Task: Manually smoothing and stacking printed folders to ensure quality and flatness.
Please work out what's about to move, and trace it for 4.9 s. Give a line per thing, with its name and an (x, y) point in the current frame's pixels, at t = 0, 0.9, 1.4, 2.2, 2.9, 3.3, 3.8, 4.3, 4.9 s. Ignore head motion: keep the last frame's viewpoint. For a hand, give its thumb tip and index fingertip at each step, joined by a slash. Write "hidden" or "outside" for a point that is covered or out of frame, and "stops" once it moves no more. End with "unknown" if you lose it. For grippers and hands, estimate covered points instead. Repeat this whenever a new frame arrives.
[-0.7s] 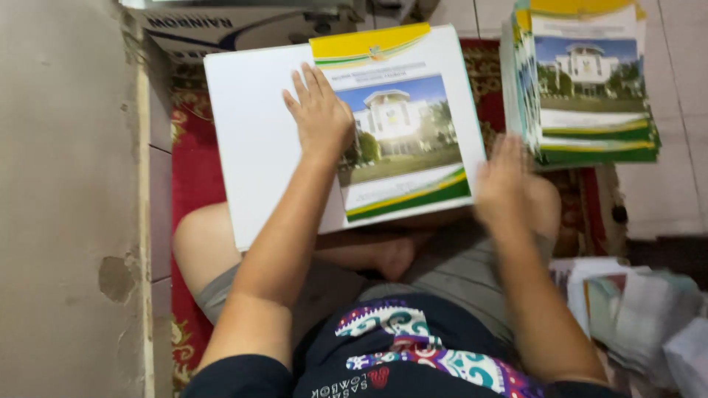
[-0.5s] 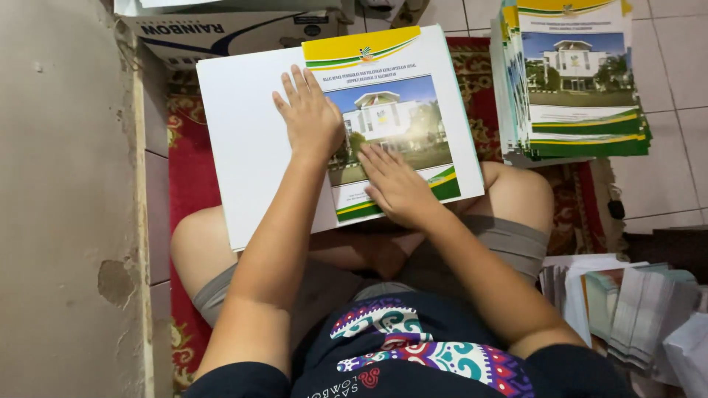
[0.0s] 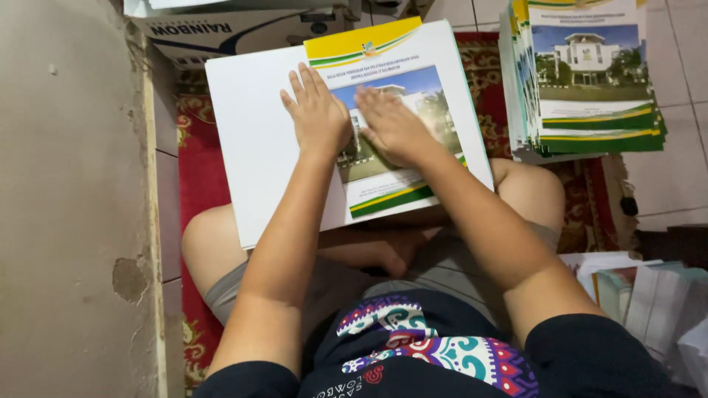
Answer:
printed folder with building photo and white inside: (387, 118) (390, 117) (390, 119) (393, 119) (391, 119) (389, 120) (393, 121) (425, 111) (418, 119)
left hand: (332, 98)/(309, 67) (337, 98)/(312, 68) (393, 145)/(370, 111) (346, 83)/(333, 51) (357, 109)/(335, 78) (358, 108)/(337, 79) (360, 133)/(331, 106) (387, 145)/(384, 115) (372, 158)/(355, 117)
right hand: (370, 119)/(368, 85) (376, 124)/(377, 92) (436, 146)/(458, 117) (437, 147)/(458, 118) (424, 53)/(433, 20) (459, 201)/(471, 171) (492, 195)/(499, 188) (507, 165)/(512, 160) (492, 180)/(494, 156)

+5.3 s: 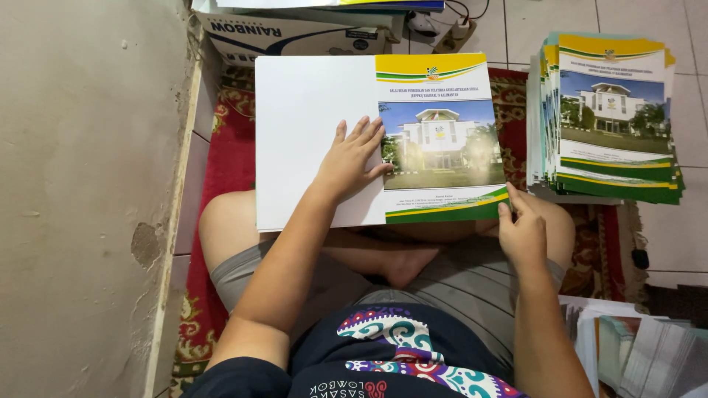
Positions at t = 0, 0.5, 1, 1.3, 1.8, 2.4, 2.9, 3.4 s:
printed folder with building photo and white inside: (440, 136) (439, 136) (442, 123) (405, 125) (379, 138) stops
left hand: (393, 165)/(386, 127) (392, 167)/(383, 130) (384, 151)/(383, 128) (361, 144)/(365, 114) (319, 135)/(314, 99) (365, 127)/(363, 98) stops
right hand: (501, 207)/(508, 184) (502, 208)/(507, 183) (494, 166)/(472, 152) (394, 188)/(399, 158) (373, 196)/(379, 162) (373, 132)/(377, 101) stops

